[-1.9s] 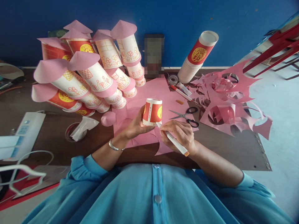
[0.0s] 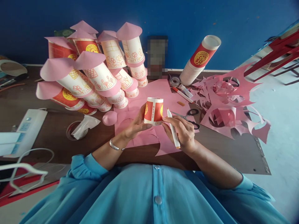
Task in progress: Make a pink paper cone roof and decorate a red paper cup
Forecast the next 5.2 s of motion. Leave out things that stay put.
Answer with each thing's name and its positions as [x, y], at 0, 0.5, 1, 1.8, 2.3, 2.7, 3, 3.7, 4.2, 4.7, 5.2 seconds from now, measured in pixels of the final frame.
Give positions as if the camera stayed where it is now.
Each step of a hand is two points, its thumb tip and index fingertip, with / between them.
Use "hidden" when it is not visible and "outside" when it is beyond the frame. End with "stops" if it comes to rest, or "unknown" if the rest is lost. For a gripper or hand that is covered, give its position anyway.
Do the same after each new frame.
white marker with orange end: [173, 129] [178, 133] [175, 141] stops
left hand: [153, 125]/[153, 103] [157, 125]/[155, 106] [159, 123]/[154, 105] [159, 126]/[155, 106] stops
right hand: [164, 122]/[162, 120] [169, 135]/[165, 119] [164, 130]/[164, 133] [163, 128]/[163, 131] [164, 129]/[163, 132] [164, 130]/[163, 133] [163, 130]/[162, 133] [165, 128]/[163, 130] stops

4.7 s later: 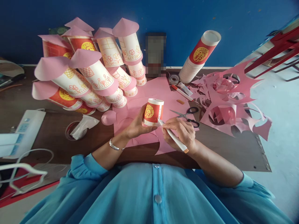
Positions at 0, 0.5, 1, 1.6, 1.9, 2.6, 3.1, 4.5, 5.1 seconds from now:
white marker with orange end: [174, 137] [173, 138] [174, 138] [173, 139] [173, 139] [179, 134] [171, 123] [174, 138] [175, 140]
left hand: [159, 126]/[155, 105] [159, 126]/[155, 106] [159, 125]/[155, 106] [159, 125]/[155, 106] [159, 125]/[155, 106] [158, 124]/[154, 105] [154, 122]/[152, 103] [158, 125]/[152, 103] [155, 124]/[152, 103]
right hand: [165, 125]/[164, 129] [164, 127]/[163, 130] [165, 126]/[164, 130] [165, 126]/[163, 131] [164, 127]/[162, 131] [168, 130]/[165, 123] [161, 122]/[160, 112] [164, 130]/[163, 132] [164, 131]/[162, 133]

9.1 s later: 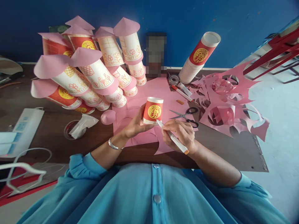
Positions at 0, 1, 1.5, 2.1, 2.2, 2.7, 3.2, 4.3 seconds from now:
white marker with orange end: [174, 138] [174, 137] [175, 136] [175, 137] [175, 137] [176, 138] [174, 138] [179, 132]
left hand: [155, 125]/[154, 105] [155, 125]/[154, 104] [155, 127]/[154, 106] [154, 126]/[153, 104] [154, 126]/[153, 104] [154, 125]/[152, 103] [154, 124]/[152, 102] [150, 119]/[150, 99]
right hand: [164, 127]/[163, 131] [165, 126]/[164, 130] [165, 125]/[164, 128] [165, 125]/[164, 129] [165, 125]/[164, 129] [166, 125]/[165, 130] [165, 125]/[164, 131] [169, 129]/[165, 124]

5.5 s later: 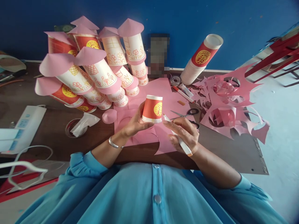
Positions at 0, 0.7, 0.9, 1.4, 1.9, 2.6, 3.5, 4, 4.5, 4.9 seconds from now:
right hand: [170, 136]/[164, 121] [165, 131]/[164, 132] [165, 131]/[164, 132] [165, 131]/[164, 133] [165, 131]/[164, 133] [165, 129]/[165, 131] [165, 127]/[164, 130] [165, 129]/[164, 134] [166, 128]/[165, 130] [165, 128]/[164, 130]

